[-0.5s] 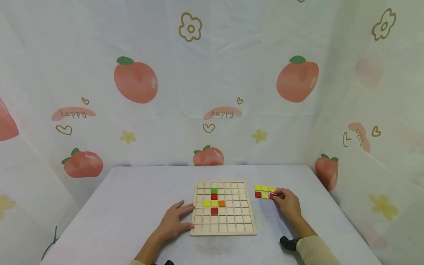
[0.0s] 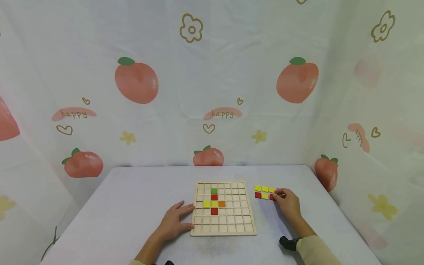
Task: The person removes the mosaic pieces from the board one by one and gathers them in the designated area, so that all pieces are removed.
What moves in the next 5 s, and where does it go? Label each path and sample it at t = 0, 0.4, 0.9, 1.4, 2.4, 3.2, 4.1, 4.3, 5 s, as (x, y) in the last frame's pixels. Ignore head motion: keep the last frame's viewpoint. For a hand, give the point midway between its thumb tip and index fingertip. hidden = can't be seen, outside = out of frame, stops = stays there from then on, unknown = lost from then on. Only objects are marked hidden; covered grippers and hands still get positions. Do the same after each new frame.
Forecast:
orange square tile: (222, 204) (222, 204) (222, 204) (222, 204) (222, 204) (222, 204) (222, 203) (223, 203) (232, 197)
right hand: (274, 196) (271, 194) (258, 191) (241, 194) (220, 206) (220, 207) (220, 206) (220, 206) (230, 198)

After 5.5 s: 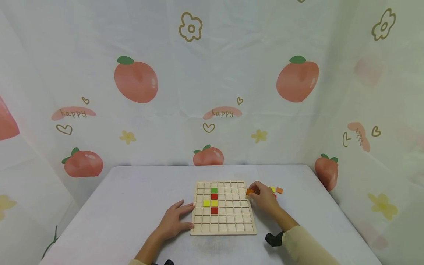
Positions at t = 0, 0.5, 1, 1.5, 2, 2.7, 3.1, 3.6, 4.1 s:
orange square tile: (250, 191) (264, 193) (279, 194) (282, 196) stops
right hand: (248, 193) (263, 194) (277, 195) (282, 198) (282, 198) (282, 196) (279, 191) (261, 186) (240, 186)

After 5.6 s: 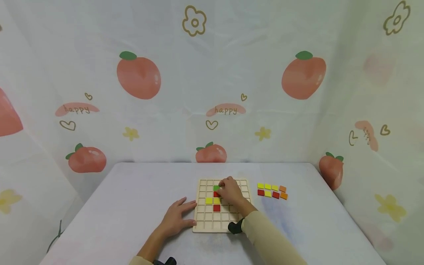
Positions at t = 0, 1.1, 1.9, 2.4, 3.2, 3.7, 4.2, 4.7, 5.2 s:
green square tile: (217, 188) (217, 189) (227, 188) (239, 189) (256, 194) (261, 200) stops
right hand: (216, 190) (213, 191) (223, 190) (236, 190) (255, 195) (261, 201) (261, 202) (261, 202) (259, 197)

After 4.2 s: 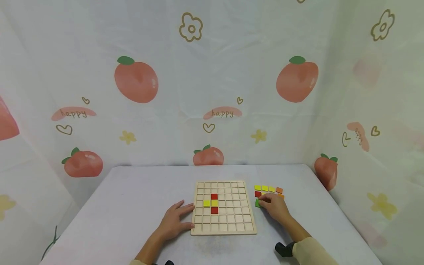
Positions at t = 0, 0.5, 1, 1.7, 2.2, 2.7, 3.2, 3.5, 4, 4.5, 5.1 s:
right hand: (258, 204) (258, 203) (256, 198) (241, 186) (230, 181) (222, 186) (215, 194) (213, 198) stops

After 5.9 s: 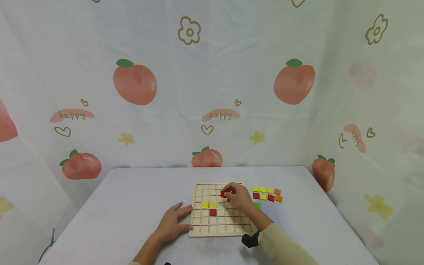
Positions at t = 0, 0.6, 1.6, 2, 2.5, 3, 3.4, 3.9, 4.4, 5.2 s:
red square tile: (224, 194) (242, 192) (269, 201) (268, 204) stops
right hand: (222, 194) (240, 192) (269, 201) (269, 204) (266, 205) (266, 203) (261, 197) (250, 192) (234, 192) (216, 198)

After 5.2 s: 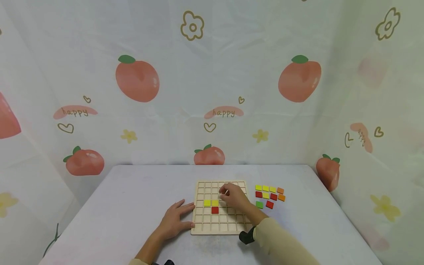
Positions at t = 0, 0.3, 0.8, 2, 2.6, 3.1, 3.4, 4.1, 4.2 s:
yellow square tile: (215, 203) (215, 203) (215, 203) (215, 203) (218, 201) (226, 198) (232, 198) (250, 196) (252, 196)
right hand: (218, 197) (214, 201) (213, 205) (214, 203) (215, 201) (223, 199) (229, 198) (249, 197) (252, 196)

